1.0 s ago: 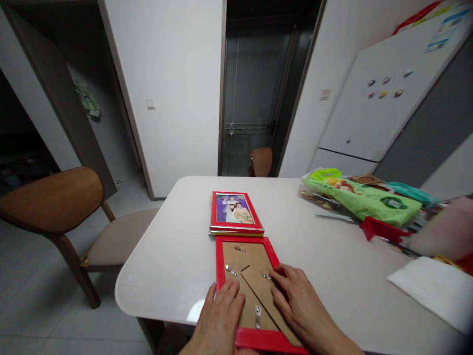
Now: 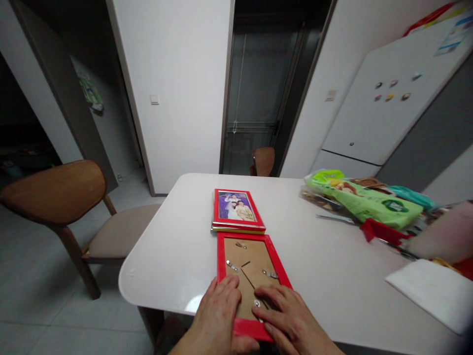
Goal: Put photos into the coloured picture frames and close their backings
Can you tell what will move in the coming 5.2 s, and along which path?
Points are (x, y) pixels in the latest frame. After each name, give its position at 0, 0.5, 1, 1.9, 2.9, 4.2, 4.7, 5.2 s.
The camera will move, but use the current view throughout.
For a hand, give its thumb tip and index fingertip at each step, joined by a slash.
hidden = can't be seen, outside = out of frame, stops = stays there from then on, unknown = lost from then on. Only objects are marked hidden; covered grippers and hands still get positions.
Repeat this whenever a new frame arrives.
red picture frame: (253, 282) (253, 282) (253, 282) (253, 282) (314, 276) (335, 264) stops
brown backing board with stand: (251, 280) (251, 280) (249, 277) (249, 280) (305, 261) hidden hidden hidden
red picture frame: (236, 208) (236, 208) (236, 208) (236, 208) (236, 208) (237, 206) (259, 235) (252, 289)
right hand: (268, 324)/(252, 314) (256, 316)/(249, 322) (249, 294)/(237, 284) (242, 240)/(244, 244) (302, 285)/(280, 276) (245, 230)/(241, 219) (276, 242)/(275, 222) (279, 278)/(280, 254)

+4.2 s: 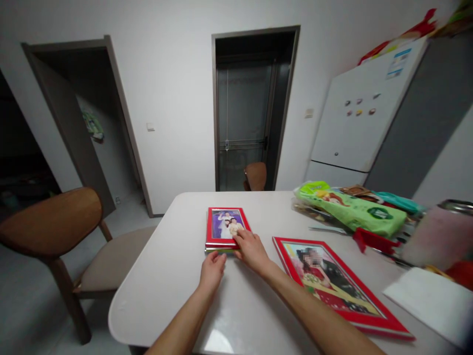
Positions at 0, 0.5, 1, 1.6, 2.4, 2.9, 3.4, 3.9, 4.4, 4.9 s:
red picture frame: (228, 226) (243, 256) (244, 315) (237, 312) (237, 312) (237, 312) (237, 312) (237, 312) (237, 312) (251, 310)
brown backing board with stand: hidden hidden (243, 312) (239, 310) (234, 311) (233, 311) (233, 309) (232, 302) (179, 303) (170, 306)
purple wedding photo with cream backing sheet: (228, 225) hidden hidden hidden hidden hidden hidden hidden (241, 308) (248, 308)
left hand: (227, 251)/(223, 251) (236, 288)/(235, 266) unknown
right hand: (238, 250)/(233, 239) (259, 263)/(260, 242) (269, 302)/(272, 275) (262, 302)/(253, 290) (214, 288)/(212, 292) (228, 277)/(223, 267) (236, 342)/(228, 332) (244, 313)/(234, 288) (264, 295)/(262, 273) (266, 290)/(270, 265)

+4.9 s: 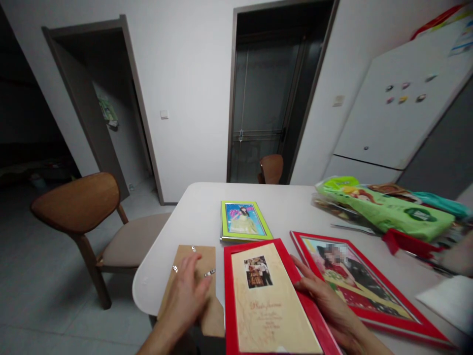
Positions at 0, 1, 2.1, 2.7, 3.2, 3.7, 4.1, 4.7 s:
brown backing board with stand: (192, 286) (190, 282) (190, 282) (190, 282) (191, 283) (196, 282) (264, 291) (265, 291)
purple wedding photo with cream backing sheet: (269, 296) (223, 293) (274, 295) (270, 293) (263, 291) (266, 294) hidden hidden
left hand: (207, 279)/(204, 257) (195, 282)/(195, 257) (240, 294)/(232, 267) (258, 347)/(256, 304) (204, 315)/(211, 278) (188, 320)/(190, 286) (267, 350)/(257, 303) outside/(259, 306)
right hand: (291, 281)/(292, 257) (291, 281)/(288, 269) (283, 271)/(275, 256) (277, 269)/(273, 262) (251, 287)/(247, 271) (213, 314)/(204, 277) (295, 329)/(276, 301) (287, 283)/(277, 275)

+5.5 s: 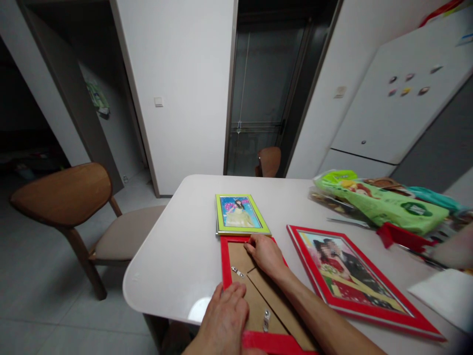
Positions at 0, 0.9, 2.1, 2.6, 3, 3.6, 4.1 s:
red picture frame: (260, 291) (260, 291) (330, 270) (355, 266) (353, 270) stops
lime green picture frame: (241, 214) (241, 214) (241, 214) (241, 214) (241, 214) (242, 236) (261, 287)
blue photo of woman in yellow dress with cream backing sheet: (241, 213) (241, 213) (241, 213) (241, 213) (241, 213) (242, 235) hidden
left hand: outside/(252, 314) outside/(251, 316) (373, 348)/(304, 259) (347, 307)/(339, 272) (265, 257)/(254, 243) (231, 252)/(226, 242) outside/(317, 321)
right hand: (247, 244)/(249, 247) (256, 294)/(241, 294) (350, 278)/(333, 259) (384, 266)/(374, 255) (313, 247)/(305, 235) (242, 261)/(241, 239) (293, 274)/(295, 248)

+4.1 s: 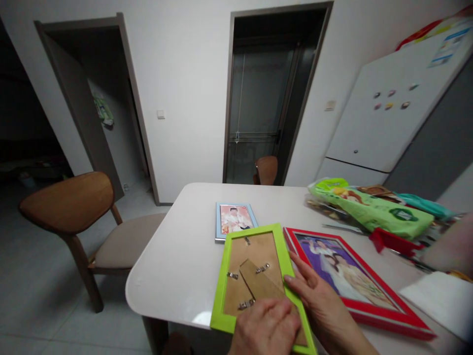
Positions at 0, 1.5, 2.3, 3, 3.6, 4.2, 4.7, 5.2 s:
lime green picture frame: (257, 286) (246, 292) (246, 292) (246, 292) (246, 292) (259, 290) stops
tan backing board with dark stand: (256, 281) (238, 285) (236, 287) (242, 285) (194, 277) (181, 282) stops
blue photo of woman in yellow dress with cream backing sheet: hidden hidden hidden hidden (251, 291) (257, 284) (214, 275) (217, 287)
left hand: (299, 347)/(307, 314) (219, 301)/(221, 269) (213, 301)/(217, 268) (220, 295)/(217, 268) (183, 267)/(184, 270) (258, 289)/(244, 255) (204, 267)/(201, 241) (190, 278)/(196, 259)
right hand: (285, 272)/(289, 251) (235, 253)/(230, 253) (233, 297)/(226, 290) (255, 302)/(246, 282) (271, 280)/(270, 262) (274, 271)/(278, 247) (281, 273)/(282, 251) (280, 280)/(275, 265)

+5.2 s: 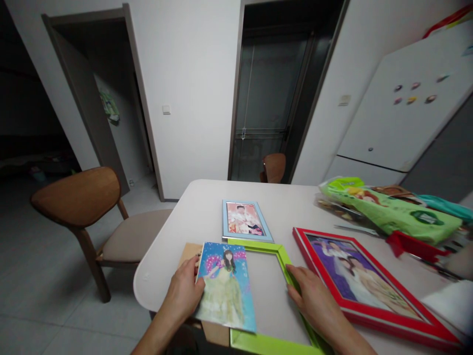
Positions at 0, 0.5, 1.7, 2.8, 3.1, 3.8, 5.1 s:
tan backing board with dark stand: (191, 258) (191, 258) (191, 258) (223, 267) (253, 251) (285, 293) (262, 289)
blue photo of woman in yellow dress with cream backing sheet: (225, 286) (223, 271) (273, 290) (268, 268) (268, 268) hidden hidden
left hand: (198, 276)/(203, 257) (230, 305)/(237, 270) (253, 330)/(249, 288) (223, 317)/(232, 276) (258, 296)/(273, 271) (280, 331)/(278, 291) (236, 308)/(239, 277)
right hand: (291, 282)/(285, 266) (241, 260)/(233, 251) (280, 268)/(277, 262) (264, 319)/(241, 276) (306, 306)/(278, 266) (308, 323)/(290, 295) (258, 258)/(252, 257)

